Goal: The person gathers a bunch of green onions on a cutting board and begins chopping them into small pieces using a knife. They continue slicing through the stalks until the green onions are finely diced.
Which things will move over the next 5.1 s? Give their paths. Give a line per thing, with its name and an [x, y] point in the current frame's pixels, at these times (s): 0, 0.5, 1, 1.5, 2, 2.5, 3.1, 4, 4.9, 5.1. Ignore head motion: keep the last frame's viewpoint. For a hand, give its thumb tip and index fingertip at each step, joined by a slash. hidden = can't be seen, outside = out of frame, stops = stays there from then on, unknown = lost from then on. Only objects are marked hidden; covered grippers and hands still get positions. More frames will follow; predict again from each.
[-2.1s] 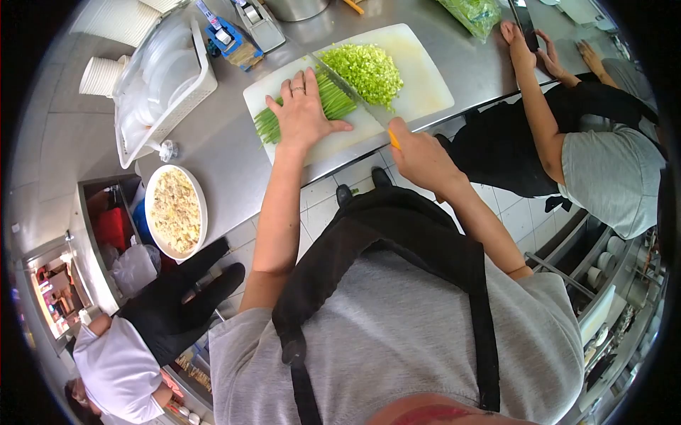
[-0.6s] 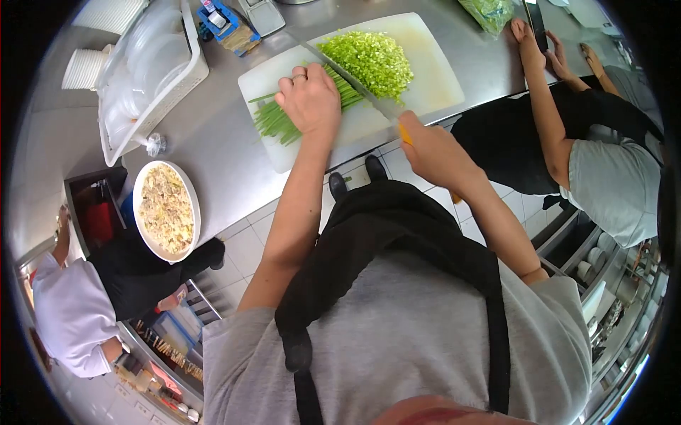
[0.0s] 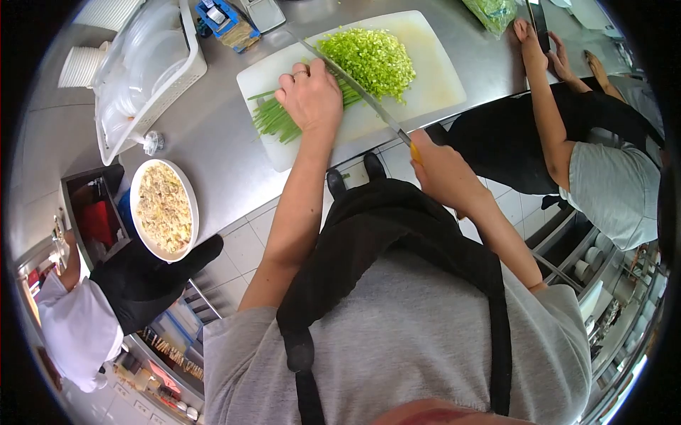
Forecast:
long knife with orange handle: [389, 120] [382, 116] [389, 121] [371, 105] [395, 123] [386, 123] [372, 107] [390, 120] [370, 105] [375, 111]
right hand: [417, 158]/[417, 142] [404, 145]/[405, 132] [420, 162]/[421, 146] [398, 141]/[401, 125] [424, 159]/[426, 142] [415, 162]/[413, 142] [401, 140]/[401, 124] [419, 161]/[422, 144] [394, 136]/[397, 120] [401, 142]/[404, 125]

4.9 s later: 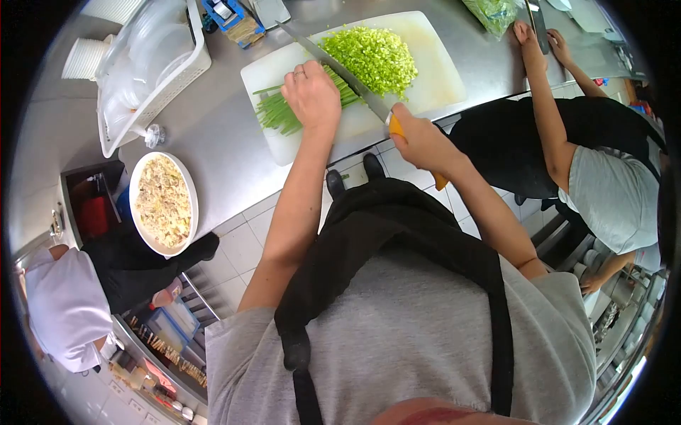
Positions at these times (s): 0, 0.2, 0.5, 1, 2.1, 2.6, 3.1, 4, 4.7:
long knife with orange handle: [372, 101] [378, 107] [388, 122] [372, 109] [387, 123] [369, 110] [360, 99] [366, 99] [368, 102]
left hand: [320, 68]/[318, 69] [318, 68]/[317, 69] [320, 68]/[319, 68] [321, 69]/[318, 68] [318, 70]/[314, 69] [319, 71]/[313, 70] [340, 98]/[301, 60] [339, 106]/[304, 61] [336, 112]/[304, 58]
right hand: [396, 132]/[399, 116] [403, 138]/[406, 120] [421, 162]/[421, 147] [402, 146]/[405, 132] [417, 165]/[418, 146] [402, 146]/[397, 131] [391, 129]/[386, 114] [394, 132]/[391, 117] [393, 137]/[391, 111]

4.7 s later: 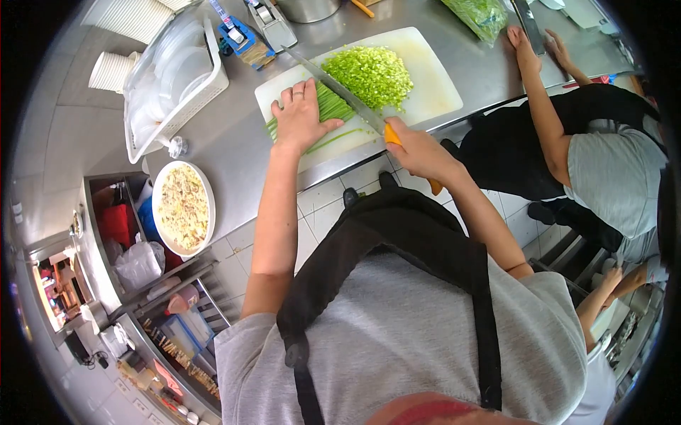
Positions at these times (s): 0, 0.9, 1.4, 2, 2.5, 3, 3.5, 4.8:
long knife with orange handle: [366, 114] [366, 115] [365, 115] [377, 122] [362, 115] [377, 127] [369, 125] [360, 116]
left hand: [339, 125]/[309, 77] [338, 132]/[306, 74] [319, 88]/[309, 80] [316, 89]/[311, 89] stops
right hand: [390, 145]/[388, 121] [389, 146]/[390, 125] [388, 147]/[390, 130] [408, 157]/[407, 137] [388, 147]/[389, 129] [408, 164]/[411, 146] [398, 157]/[395, 143] [386, 145]/[387, 131]

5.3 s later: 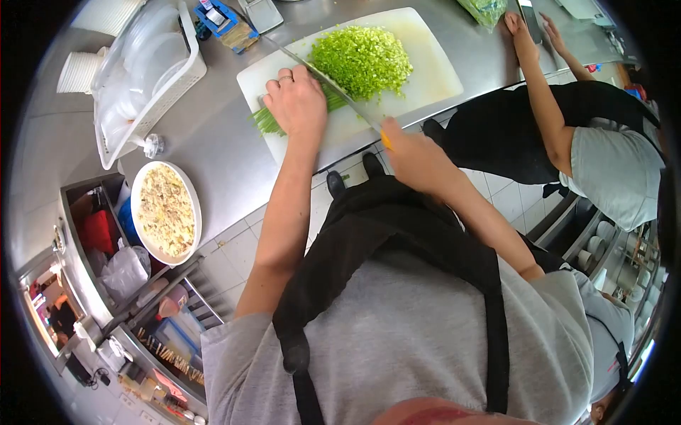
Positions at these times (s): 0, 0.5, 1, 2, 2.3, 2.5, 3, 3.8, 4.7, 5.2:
long knife with orange handle: [360, 110] [353, 101] [370, 117] [355, 104] [368, 121] [354, 111] [354, 107] [362, 122] [355, 108] [372, 129]
right hand: [399, 147]/[395, 133] [382, 133]/[384, 118] [409, 152]/[408, 138] [382, 136]/[384, 115] [407, 159]/[404, 144] [396, 153]/[390, 138] [380, 131]/[378, 117] [401, 157]/[391, 139] [387, 144]/[388, 128] [407, 169]/[407, 151]

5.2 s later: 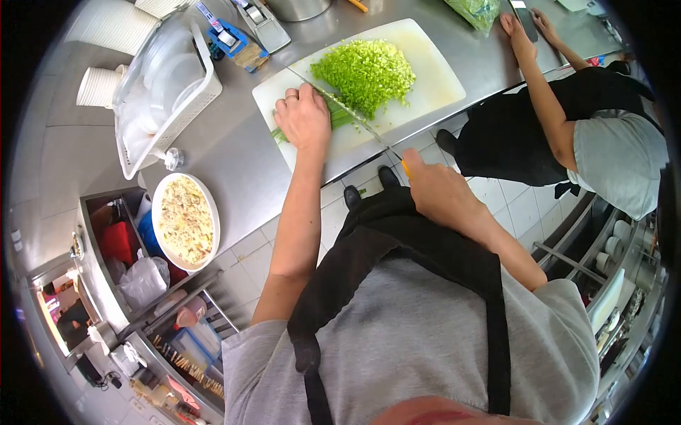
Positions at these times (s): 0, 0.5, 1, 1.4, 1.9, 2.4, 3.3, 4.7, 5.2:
long knife with orange handle: [378, 137] [358, 119] [376, 134] [361, 127] [362, 121] [370, 112] [369, 113] stops
left hand: [315, 92]/[309, 90] [313, 92]/[309, 93] [312, 91]/[308, 93] [314, 94]/[309, 92] [311, 93]/[307, 93] [313, 81]/[306, 83] [335, 117]/[304, 75] [311, 74]/[307, 77] [310, 86]/[306, 86]
right hand: [414, 174]/[413, 157] [397, 153]/[390, 137] [414, 169]/[412, 148] [402, 163]/[394, 148] [392, 148]/[389, 134] [395, 139]/[398, 124] [394, 142]/[397, 130] [389, 143]/[390, 131] [394, 145]/[395, 133]

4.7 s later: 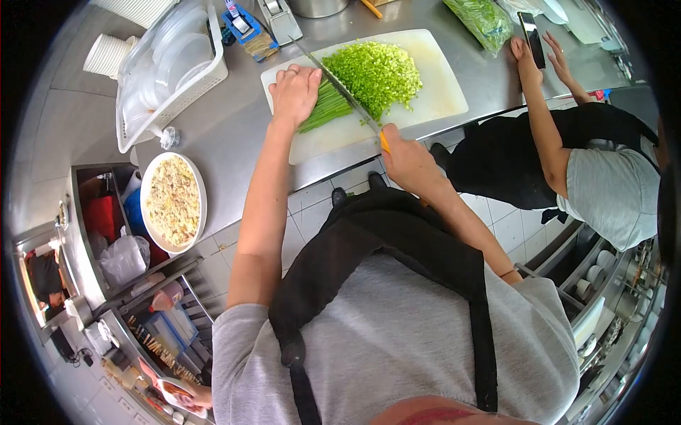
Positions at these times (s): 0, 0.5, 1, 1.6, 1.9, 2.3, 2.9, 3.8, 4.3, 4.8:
long knife with orange handle: [366, 117] [368, 118] [375, 132] [363, 115] [376, 125] [369, 129] [375, 129] [370, 134] [362, 120] [369, 120]
left hand: [319, 69]/[315, 72] [316, 81]/[312, 81] [319, 84]/[316, 80] [319, 83]/[315, 81] [320, 86]/[316, 83] [322, 89]/[318, 84] [318, 88]/[315, 88] [318, 89]/[314, 86] [316, 87]/[312, 85] [349, 108]/[316, 73]
right hand: [388, 147]/[390, 136] [393, 150]/[395, 138] [397, 168]/[401, 151] [382, 145]/[386, 130] [398, 162]/[404, 146] [394, 163]/[394, 148] [398, 164]/[403, 148] [401, 170]/[398, 157] [386, 145]/[386, 132] [393, 145]/[392, 132]

